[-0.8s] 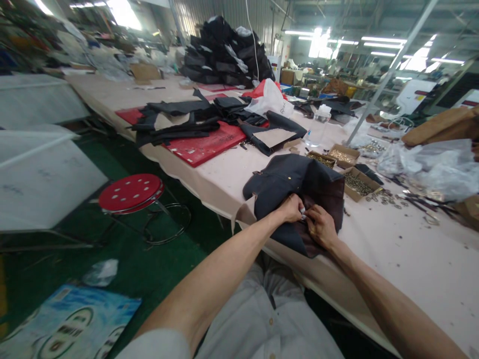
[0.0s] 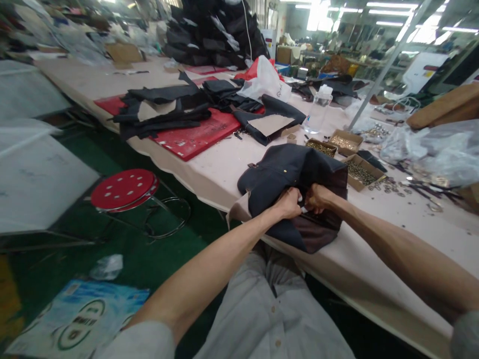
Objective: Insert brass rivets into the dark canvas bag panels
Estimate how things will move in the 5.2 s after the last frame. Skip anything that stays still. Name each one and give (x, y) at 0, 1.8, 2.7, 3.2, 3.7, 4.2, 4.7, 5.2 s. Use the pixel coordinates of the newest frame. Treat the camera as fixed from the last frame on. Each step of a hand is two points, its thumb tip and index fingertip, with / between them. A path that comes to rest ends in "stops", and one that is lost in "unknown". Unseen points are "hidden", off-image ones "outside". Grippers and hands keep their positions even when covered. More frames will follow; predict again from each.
dark canvas bag with brown lining and beige flap: (292, 191) (277, 253) (288, 222) (279, 224) (276, 224) (278, 217) (271, 221) (276, 226)
right hand: (302, 194)/(303, 192) (311, 229)/(303, 227) (312, 191)/(310, 191) (307, 188)/(309, 188) (304, 187)/(311, 189) (301, 189)/(311, 190) (305, 190)/(313, 191) (311, 191)/(317, 194)

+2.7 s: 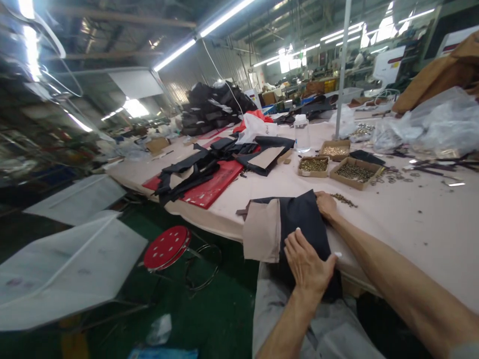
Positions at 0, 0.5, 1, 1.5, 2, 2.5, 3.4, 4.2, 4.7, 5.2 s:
dark canvas bag with brown lining and beige flap: (293, 234) (288, 238) (285, 239) (284, 231) (279, 237) (283, 241) (276, 237) (275, 237) (277, 237) (280, 238)
left hand: (332, 251)/(299, 229) (310, 236)/(306, 234) (303, 220)/(301, 216) (271, 202)/(275, 199) (274, 185)/(279, 182) (282, 184)/(285, 181) (268, 192)/(271, 190) (279, 200)/(284, 198) (284, 202)/(290, 197) (289, 200)/(290, 200)
right hand: (311, 199)/(311, 200) (306, 198)/(310, 197) (302, 198)/(311, 197) (301, 201)/(311, 198) (304, 200)/(313, 199) (309, 200)/(317, 200) (301, 198)/(306, 204) (294, 207)/(292, 197) (302, 203)/(296, 200) (304, 204)/(302, 201)

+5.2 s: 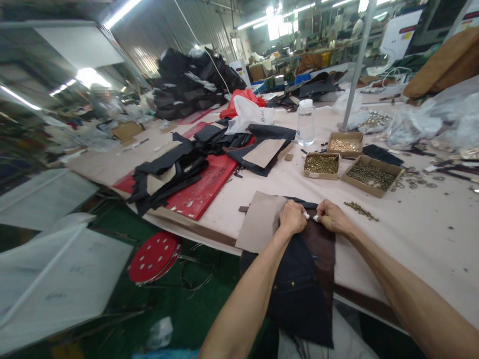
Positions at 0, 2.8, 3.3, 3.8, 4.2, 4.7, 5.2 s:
dark canvas bag with brown lining and beige flap: (296, 264) (268, 248) (279, 258) (293, 270) (297, 268) (297, 265) (292, 260)
left hand: (304, 216)/(304, 215) (316, 239)/(296, 216) unknown

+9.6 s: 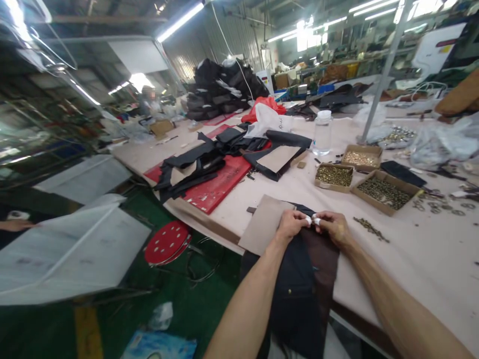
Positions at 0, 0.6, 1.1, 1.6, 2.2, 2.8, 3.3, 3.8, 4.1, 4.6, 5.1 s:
dark canvas bag with brown lining and beige flap: (298, 271) (297, 272) (296, 273) (294, 274) (284, 264) (284, 263) (292, 276) (295, 274) (296, 274) (298, 274) (299, 271)
left hand: (310, 223)/(311, 221) (310, 222)/(313, 219) (305, 227)/(308, 222) (302, 229)/(303, 224) (302, 233)/(301, 229) (297, 234)/(295, 230) (301, 221)/(299, 222) (304, 224)/(305, 222) (306, 226)/(307, 224) (312, 232)/(313, 229) (313, 229)/(311, 226)
right hand: (316, 221)/(314, 218) (317, 221)/(315, 218) (313, 223)/(312, 220) (309, 231)/(305, 227) (307, 238)/(304, 232) (311, 237)/(306, 231) (310, 227)/(307, 226) (315, 229)/(308, 227) (317, 218)/(315, 222) (325, 234)/(319, 228) (325, 234)/(319, 228)

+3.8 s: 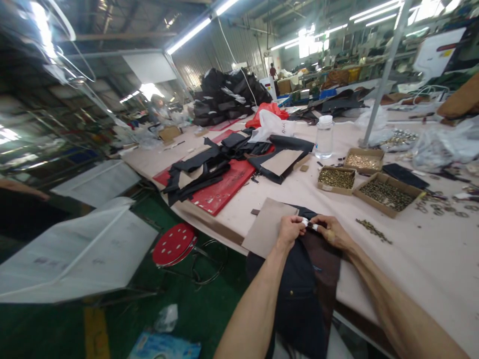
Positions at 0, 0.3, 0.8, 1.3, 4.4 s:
left hand: (307, 224)/(307, 222) (308, 226)/(309, 224) (314, 232)/(315, 229) (315, 229)/(313, 227) unknown
right hand: (317, 229)/(311, 226) (319, 218)/(317, 222) (327, 233)/(321, 228) (327, 234)/(321, 228) unknown

